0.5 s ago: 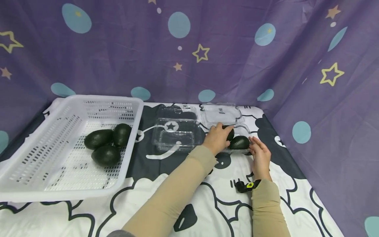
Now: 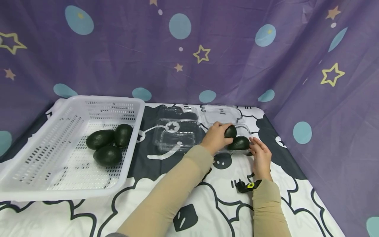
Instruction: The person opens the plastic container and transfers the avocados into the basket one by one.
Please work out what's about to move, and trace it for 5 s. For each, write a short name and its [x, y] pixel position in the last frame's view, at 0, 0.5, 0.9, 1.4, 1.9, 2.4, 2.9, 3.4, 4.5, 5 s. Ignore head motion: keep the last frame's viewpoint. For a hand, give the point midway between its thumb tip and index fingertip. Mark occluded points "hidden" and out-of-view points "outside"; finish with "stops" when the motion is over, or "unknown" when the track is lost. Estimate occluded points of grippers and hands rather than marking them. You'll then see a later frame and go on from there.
dark green avocado: [229, 133] [229, 132] [227, 131] [224, 129] [219, 123] [215, 116] [201, 109] [180, 106] [129, 101] [109, 106]
left hand: [228, 130] [228, 127] [227, 126] [224, 124] [219, 117] [214, 109] [200, 103] [181, 99] [130, 93] [110, 97]

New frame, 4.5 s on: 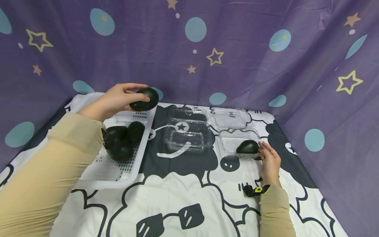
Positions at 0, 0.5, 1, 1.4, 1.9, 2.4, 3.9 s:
dark green avocado: [144, 99] [125, 103] [114, 107] [107, 111] [101, 117] [97, 121] [99, 129]
left hand: [145, 91] [126, 95] [114, 97] [105, 101] [96, 108] [92, 113] [94, 123]

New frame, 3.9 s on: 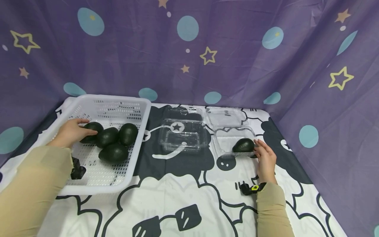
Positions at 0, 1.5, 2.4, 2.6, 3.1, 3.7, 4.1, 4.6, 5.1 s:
left hand: [86, 126] [96, 104] [110, 96] [113, 95] [121, 93] [133, 94] [142, 95] [154, 101] [167, 105]

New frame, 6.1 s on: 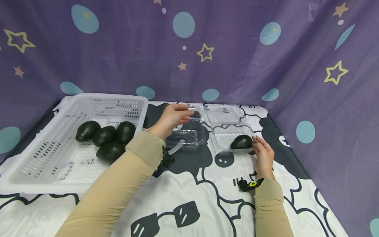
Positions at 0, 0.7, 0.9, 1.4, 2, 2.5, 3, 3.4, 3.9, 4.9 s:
left hand: [187, 109] [200, 115] [204, 117] [217, 124] [228, 130] [234, 133] [235, 134] [236, 136] [237, 140] [239, 140]

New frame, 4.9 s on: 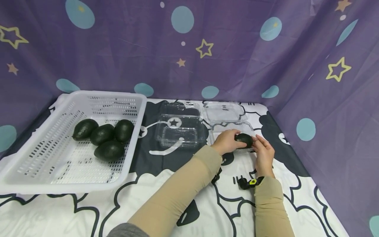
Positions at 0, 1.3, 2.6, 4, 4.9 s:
dark green avocado: [243, 140] [243, 135] [231, 125] [195, 97] [154, 88]
left hand: [239, 138] [241, 132] [228, 122] [189, 93] [147, 85]

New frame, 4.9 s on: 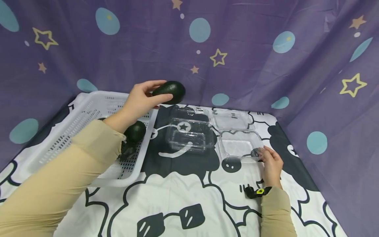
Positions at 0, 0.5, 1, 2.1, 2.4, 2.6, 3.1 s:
dark green avocado: [169, 92] [149, 94] [134, 99] [126, 112] [128, 114] [128, 115] [129, 118]
left hand: [164, 88] [144, 90] [129, 94] [122, 108] [123, 111] [124, 113] [124, 115]

